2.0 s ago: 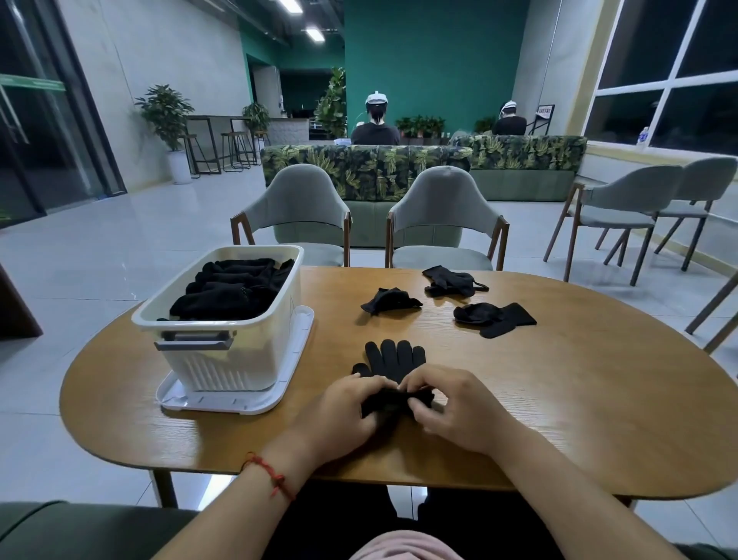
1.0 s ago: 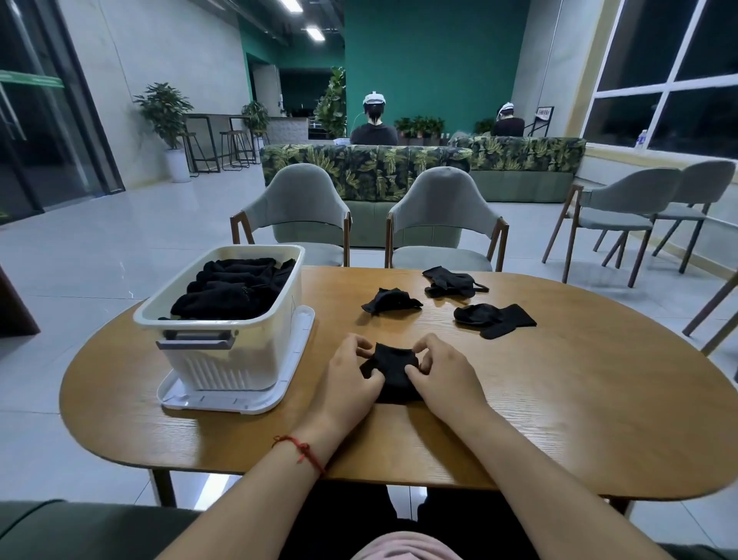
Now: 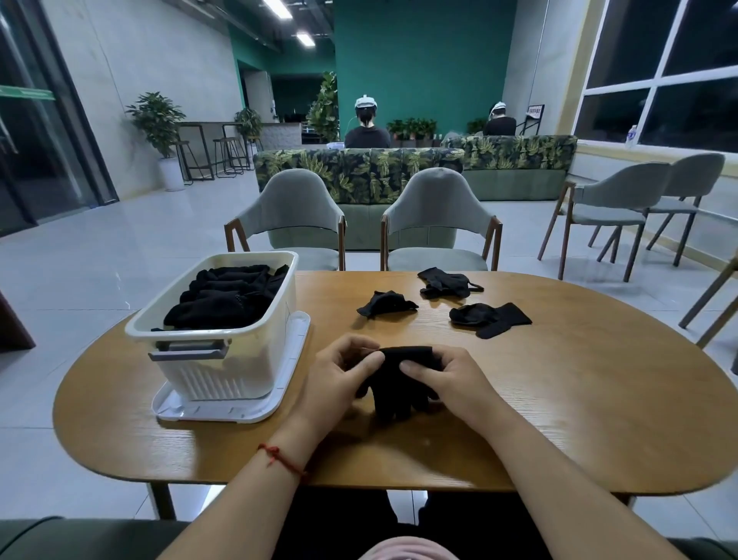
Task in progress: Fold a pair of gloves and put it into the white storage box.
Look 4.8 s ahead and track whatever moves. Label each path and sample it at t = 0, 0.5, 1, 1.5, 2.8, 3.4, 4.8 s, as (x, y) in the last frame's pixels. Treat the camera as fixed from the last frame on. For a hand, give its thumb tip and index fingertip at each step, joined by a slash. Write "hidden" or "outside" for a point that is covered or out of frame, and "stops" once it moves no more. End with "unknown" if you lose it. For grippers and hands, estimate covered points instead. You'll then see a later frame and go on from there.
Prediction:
pair of black gloves: (400, 379) (398, 373) (394, 371) (396, 374) (202, 315) (205, 320) hidden
black knit glove: (489, 319) (489, 319) (489, 319) (489, 319) (489, 319) (489, 319) (458, 331)
left hand: (378, 353)/(379, 349) (370, 353)/(384, 355) (378, 365)/(384, 354) (369, 387)/(388, 370) (178, 317)/(197, 307) (166, 303)/(193, 305) (375, 297)/(381, 309)
right hand: (405, 364)/(398, 357) (409, 361)/(403, 352) (415, 372)/(405, 353) (436, 362)/(420, 365) (218, 314)/(219, 307) (226, 296)/(235, 304) (492, 339)/(483, 327)

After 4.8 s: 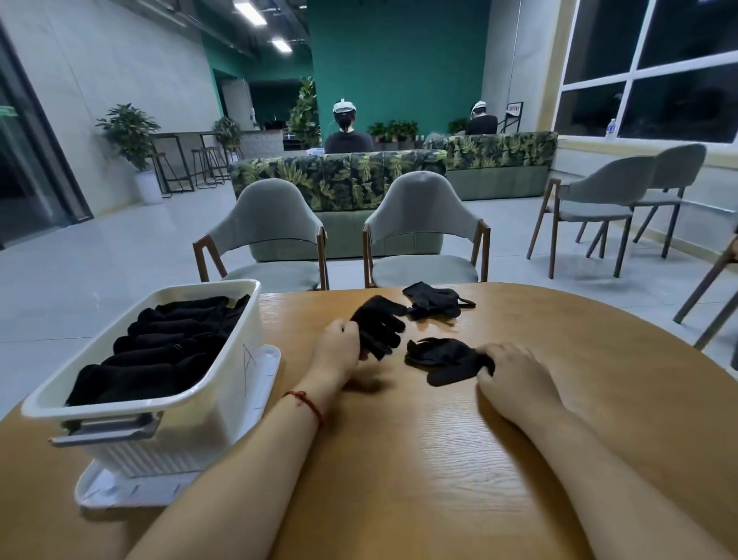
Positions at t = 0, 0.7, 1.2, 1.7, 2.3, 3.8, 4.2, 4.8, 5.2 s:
black knit glove: (376, 324) (383, 385) (375, 408) (379, 410) (377, 396) (362, 412) (365, 408) (370, 404) (375, 411)
black knit glove: (449, 359) (449, 355) (443, 360) (439, 363) (394, 289) (371, 413) (365, 396) (373, 399) (378, 406)
left hand: (352, 327)/(360, 339) (366, 404)/(378, 372) (342, 355)/(342, 348) (360, 410)/(359, 391) (390, 417)/(399, 381) (364, 445)/(378, 402) (358, 403)/(360, 392) (348, 401)/(363, 392) (361, 406)/(363, 402)
right hand: (487, 369)/(477, 354) (469, 373)/(458, 342) (466, 350)/(457, 350) (462, 353)/(457, 354) (407, 258)/(402, 257) (380, 421)/(371, 414) (384, 403)/(381, 398) (388, 390)/(386, 382) (380, 424)/(374, 409)

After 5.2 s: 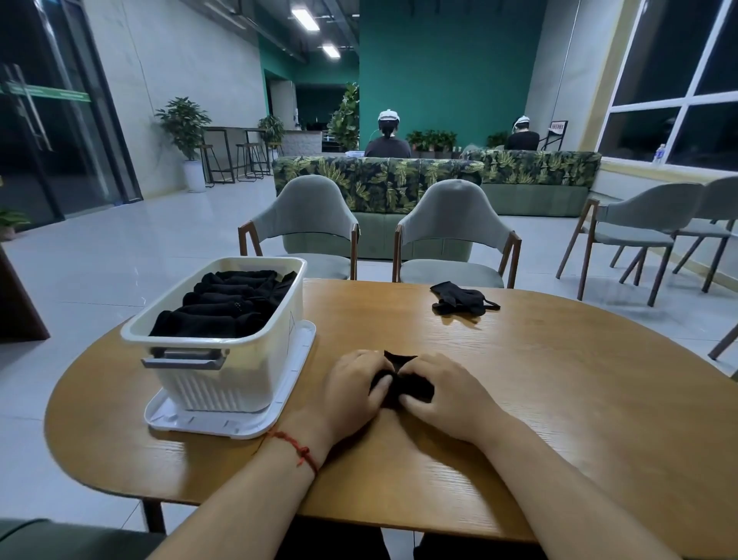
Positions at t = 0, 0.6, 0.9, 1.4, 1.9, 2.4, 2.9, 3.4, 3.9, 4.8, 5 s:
black knit glove: (401, 382) (407, 386) (408, 381) (378, 346) (246, 290) (183, 324) (195, 330) hidden hidden hidden hidden
black knit glove: (404, 379) (408, 380) (410, 375) (379, 341) (248, 286) (186, 321) (196, 327) hidden hidden hidden hidden
black knit glove: (457, 298) (457, 298) (457, 298) (457, 298) (457, 298) (457, 298) (457, 298) (457, 298) (439, 298) (410, 389) (410, 399)
black knit glove: (468, 301) (468, 301) (468, 301) (468, 301) (468, 301) (468, 301) (468, 301) (468, 301) (448, 303) (425, 392) (428, 381)
left hand: (388, 377)/(390, 375) (378, 353)/(399, 368) (383, 361)/(395, 360) (357, 343)/(379, 324) (194, 262)/(241, 277) (160, 327)/(178, 317) (158, 329)/(172, 330) (363, 305)/(377, 299) (397, 345)/(401, 330) (396, 368)/(408, 359) (407, 365)/(409, 357)
right hand: (404, 394)/(399, 381) (414, 374)/(408, 365) (413, 375)/(406, 358) (401, 344)/(397, 330) (278, 268)/(266, 275) (198, 335)/(203, 318) (213, 323)/(208, 327) (419, 308)/(408, 295) (448, 317)/(439, 310) (424, 360)/(431, 338) (442, 374)/(430, 335)

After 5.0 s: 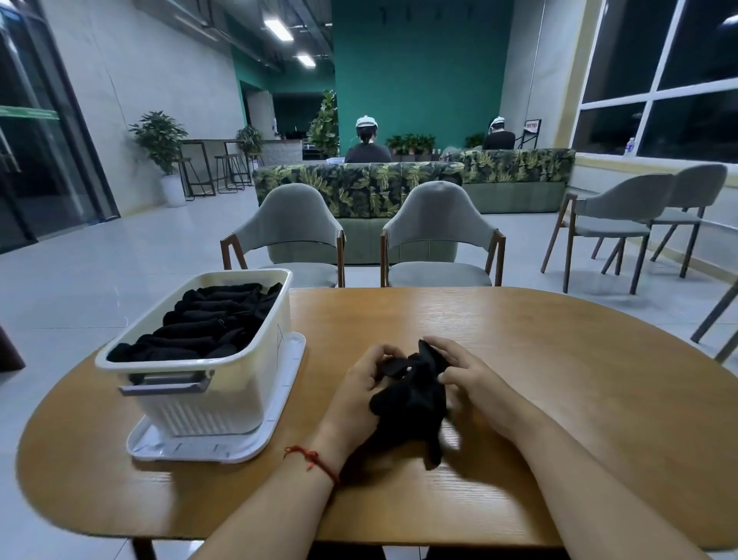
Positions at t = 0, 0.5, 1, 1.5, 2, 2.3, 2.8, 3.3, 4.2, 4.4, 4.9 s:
black knit glove: (406, 408) (409, 414) (415, 407) (434, 330) (412, 392) (402, 388) (403, 399) (403, 395) (399, 405) stops
black knit glove: (423, 387) (490, 332) (478, 340) (481, 339) (472, 346) (449, 323) (412, 321) (396, 292) (392, 390) (392, 391) (397, 394)
left hand: (400, 372)/(402, 364) (393, 431)/(404, 398) (424, 362)/(394, 388) (420, 326)/(414, 325) (418, 394)/(423, 372) (422, 411)/(417, 375) (401, 399)/(398, 375) (408, 406)/(395, 371) (376, 398)/(366, 366) (373, 397)/(363, 371) (393, 376)/(401, 362)
right hand: (437, 379)/(422, 340) (504, 334)/(511, 327) (488, 340)/(491, 329) (488, 339)/(491, 328) (493, 335)/(506, 316) (483, 319)/(456, 300) (417, 275)/(430, 282) (405, 260)/(406, 259) (418, 418)/(391, 412) (422, 422)/(394, 415) (422, 427)/(401, 425)

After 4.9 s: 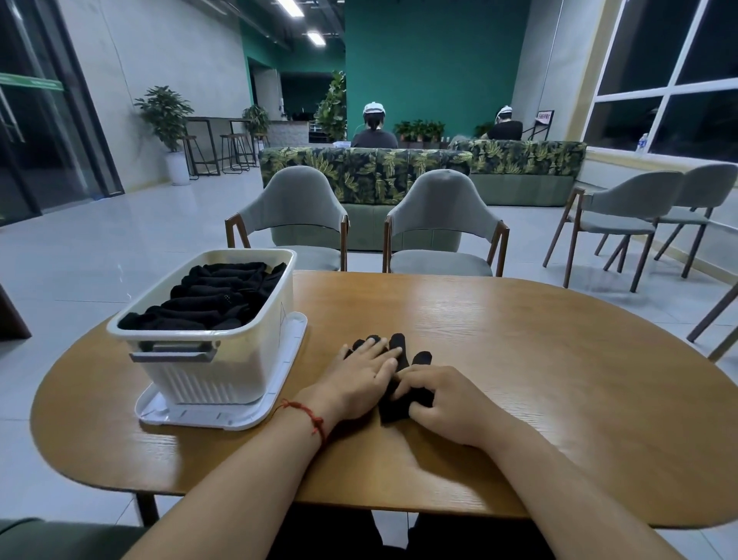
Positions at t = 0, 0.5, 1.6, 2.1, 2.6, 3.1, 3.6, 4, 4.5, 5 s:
black knit glove: (400, 383) (393, 384) (395, 380) (390, 380) (396, 381) (405, 381) (393, 376) (387, 375) (287, 279) (223, 312)
black knit glove: (394, 374) (390, 376) (395, 373) (390, 375) (397, 374) (405, 374) (394, 370) (388, 371) (289, 272) (224, 309)
left hand: (391, 358)/(400, 345) (354, 387)/(383, 362) (384, 364)/(372, 354) (392, 390)/(393, 375) (386, 355)/(385, 362) (391, 368)/(399, 360) (378, 367)/(386, 352) (370, 351)/(383, 355) (267, 284)/(262, 265) (186, 305)/(203, 310)
right hand: (417, 406)/(397, 403) (404, 408)/(397, 402) (413, 371)/(417, 368) (414, 371)/(400, 375) (406, 371)/(407, 370) (413, 362)/(413, 359) (418, 380)/(407, 364) (428, 376)/(407, 379) (293, 267)/(310, 251) (242, 317)/(240, 304)

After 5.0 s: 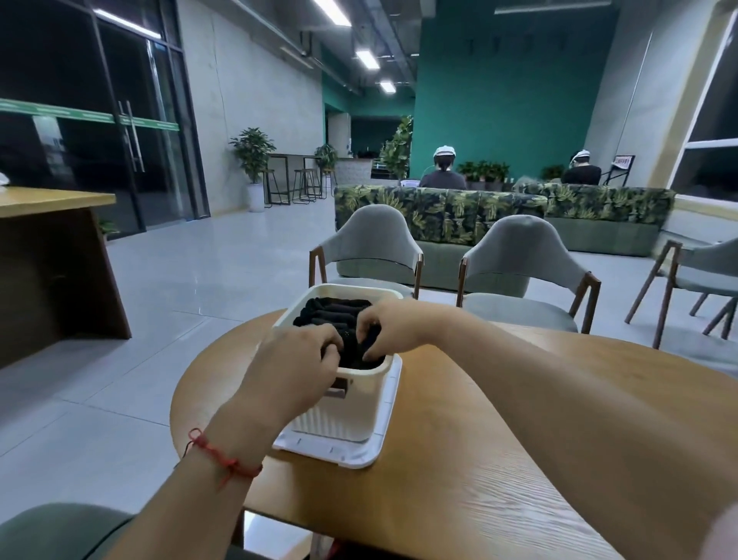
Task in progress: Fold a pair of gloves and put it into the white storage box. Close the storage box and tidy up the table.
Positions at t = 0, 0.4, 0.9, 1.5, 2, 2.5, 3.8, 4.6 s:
white storage box: (338, 364) (338, 364) (338, 364) (339, 364) (360, 338) (534, 341) (523, 371) (523, 371)
white plastic box lid: (339, 436) (339, 436) (339, 436) (339, 436) (339, 436) (339, 436) (327, 380) (549, 267)
left hand: (329, 342)/(339, 347) (318, 341)/(310, 375) (322, 349)/(311, 375) (316, 336)/(308, 348) (308, 294)/(318, 290) (511, 300)/(509, 288) (299, 343)/(300, 353) (487, 258)/(509, 256)
right hand: (363, 356)/(361, 342) (362, 354)/(375, 355) (364, 360)/(371, 359) (379, 337)/(396, 337) (406, 352)/(389, 352) (517, 366)/(512, 357) (351, 392)/(356, 376) (600, 265)/(559, 260)

